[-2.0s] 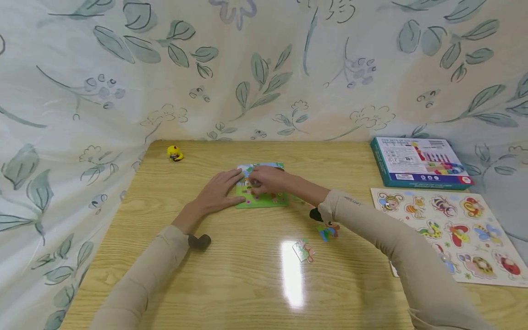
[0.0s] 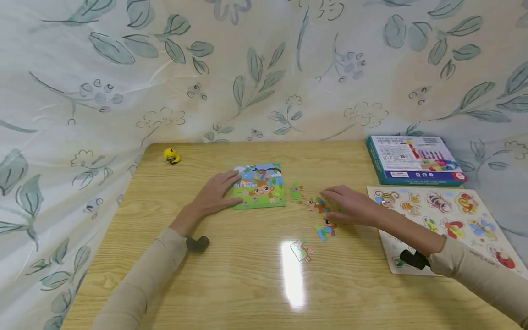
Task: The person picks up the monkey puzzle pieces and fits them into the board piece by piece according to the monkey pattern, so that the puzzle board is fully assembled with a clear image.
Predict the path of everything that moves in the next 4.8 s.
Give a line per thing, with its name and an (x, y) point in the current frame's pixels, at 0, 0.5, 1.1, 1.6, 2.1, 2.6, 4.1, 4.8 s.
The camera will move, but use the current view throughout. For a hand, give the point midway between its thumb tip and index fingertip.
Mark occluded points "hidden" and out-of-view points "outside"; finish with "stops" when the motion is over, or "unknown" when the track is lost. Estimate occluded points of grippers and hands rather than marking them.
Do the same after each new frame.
monkey face puzzle piece: (317, 204) (316, 204) (316, 204) (314, 202) (306, 191) (268, 182) (261, 186) (259, 186)
right hand: (326, 206) (322, 208) (320, 207) (320, 207) (310, 194) (276, 180) (258, 179) (261, 188)

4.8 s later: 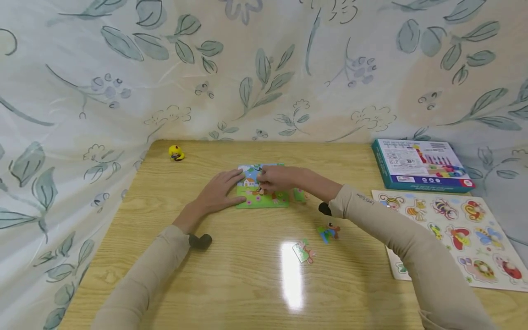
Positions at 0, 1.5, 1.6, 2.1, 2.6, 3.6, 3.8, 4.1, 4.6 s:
blue and orange puzzle piece: (329, 233) (329, 233) (329, 233) (329, 233) (329, 233) (328, 233) (327, 233) (327, 232) (299, 188)
right hand: (265, 189) (292, 181) (311, 183) (354, 205) (354, 212) (328, 235) (328, 235) (328, 236) (304, 189)

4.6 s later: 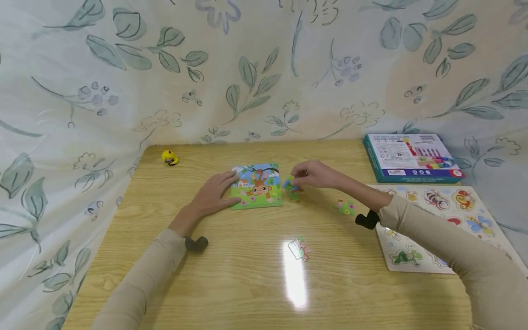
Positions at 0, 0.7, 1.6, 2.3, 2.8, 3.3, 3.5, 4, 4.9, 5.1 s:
blue and orange puzzle piece: (290, 186) (276, 173) (274, 174) (272, 181) stops
right hand: (295, 187) (280, 171) (276, 171) (268, 180) (264, 182) (263, 185) (264, 185) (266, 185) (272, 190) (270, 188)

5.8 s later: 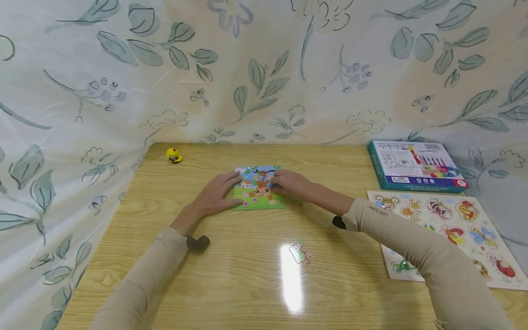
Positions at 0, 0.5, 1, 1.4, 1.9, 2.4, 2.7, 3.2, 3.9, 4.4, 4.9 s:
green corner puzzle piece with two flowers: hidden hidden (347, 213) (347, 213) (347, 213) (347, 213) (347, 213) (348, 214) (338, 218) (337, 218) (285, 198)
right hand: (273, 192) (276, 191) (325, 193) (345, 210) (345, 218) (329, 227) (328, 229) (347, 217) (344, 221) (342, 221) (291, 200)

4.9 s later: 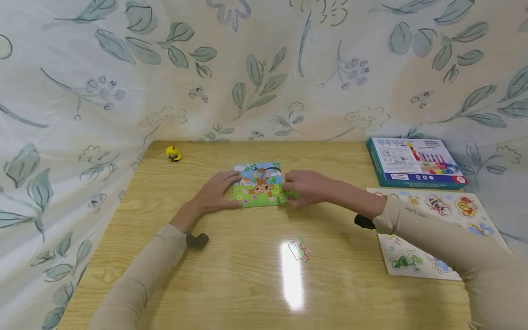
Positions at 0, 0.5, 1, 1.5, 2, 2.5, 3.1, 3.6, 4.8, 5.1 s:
green corner puzzle piece with two flowers: (285, 195) (241, 195) (240, 194) (239, 194) (240, 195) (240, 196) stops
right hand: (291, 197) (250, 199) (247, 199) (247, 200) (249, 199) (249, 201) (281, 207) (307, 239) (300, 246) (298, 229)

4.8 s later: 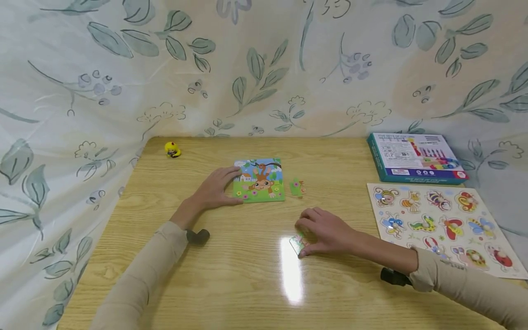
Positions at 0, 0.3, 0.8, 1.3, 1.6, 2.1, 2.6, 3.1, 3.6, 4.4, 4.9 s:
green puzzle piece with pink flower: (297, 188) (297, 188) (296, 184) (298, 183) (301, 182) (304, 182) (281, 183) (259, 193) (257, 195) stops
right hand: (300, 242) (298, 225) (295, 192) (299, 186) (302, 186) (302, 186) (278, 188) (260, 197) (256, 194) (257, 196) (273, 207)

